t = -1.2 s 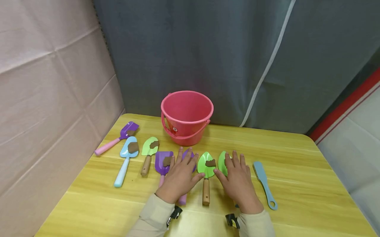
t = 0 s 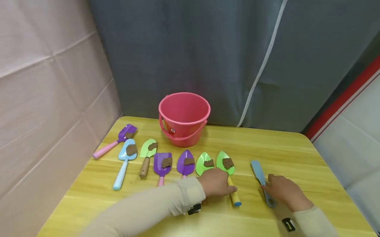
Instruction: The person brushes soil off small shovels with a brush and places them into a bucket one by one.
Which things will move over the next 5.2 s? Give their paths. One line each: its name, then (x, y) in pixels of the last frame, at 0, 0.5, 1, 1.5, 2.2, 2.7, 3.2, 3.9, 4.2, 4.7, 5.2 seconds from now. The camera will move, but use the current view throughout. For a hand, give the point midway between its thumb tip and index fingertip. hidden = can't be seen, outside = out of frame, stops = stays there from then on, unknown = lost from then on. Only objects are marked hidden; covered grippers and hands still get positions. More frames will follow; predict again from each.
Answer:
blue cleaning brush: (262, 182) (263, 182) (263, 176) (251, 166) (224, 168) (232, 164) (224, 168) (230, 163) (223, 169) (228, 166) (230, 162)
green shovel with yellow handle: (229, 175) (229, 172) (225, 171) (211, 164) (203, 163) (199, 164) (203, 165) (201, 165) (200, 164) (198, 165) (196, 165)
left hand: (229, 190) (231, 190) (225, 184) (208, 173) (197, 174) (195, 177) (197, 177) (195, 176) stops
right hand: (266, 188) (266, 191) (266, 182) (251, 169) (225, 172) (232, 168) (225, 172) (230, 167) (224, 174) (229, 169) (231, 165)

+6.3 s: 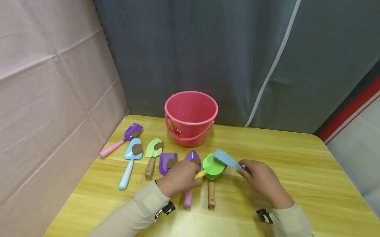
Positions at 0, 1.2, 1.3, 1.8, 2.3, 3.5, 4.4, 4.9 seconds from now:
blue cleaning brush: (237, 167) (230, 172) (230, 172) (245, 164) (233, 171) (230, 172) (230, 171) (245, 162)
right hand: (238, 170) (234, 174) (233, 175) (244, 170) (234, 175) (232, 175) (232, 175) (246, 166)

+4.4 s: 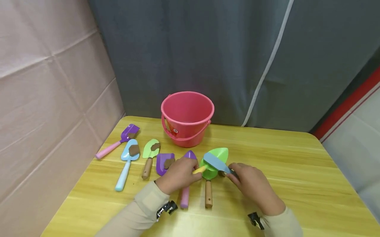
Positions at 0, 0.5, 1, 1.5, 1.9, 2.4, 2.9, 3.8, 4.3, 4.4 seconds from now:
blue cleaning brush: (227, 170) (241, 161) (230, 164) (238, 160) (229, 163) (249, 154) (236, 158) (237, 162) (223, 167) (226, 164)
left hand: (198, 176) (198, 176) (198, 176) (197, 176) (197, 175) (197, 168) (199, 169) (201, 175) stops
right hand: (228, 174) (243, 165) (233, 168) (238, 166) (231, 168) (249, 158) (236, 164) (237, 166) (225, 172) (227, 170)

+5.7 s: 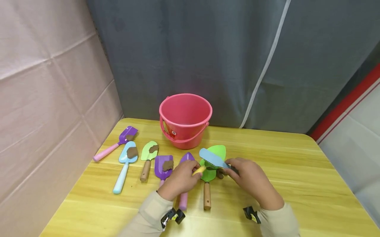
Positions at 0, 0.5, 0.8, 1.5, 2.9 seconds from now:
blue cleaning brush: (224, 165) (235, 158) (228, 163) (233, 161) hidden
right hand: (227, 168) (234, 163) (229, 167) (233, 166) unknown

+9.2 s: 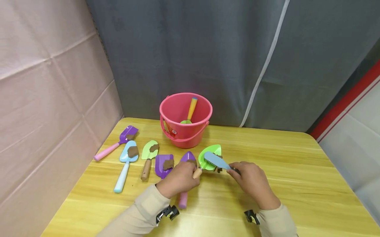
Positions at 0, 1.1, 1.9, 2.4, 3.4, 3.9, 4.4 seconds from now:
blue cleaning brush: (227, 167) (233, 165) (241, 159) (229, 166) (235, 162) (229, 167) (223, 172)
right hand: (228, 171) (233, 169) (240, 161) (230, 169) (234, 166) (229, 172) (226, 176)

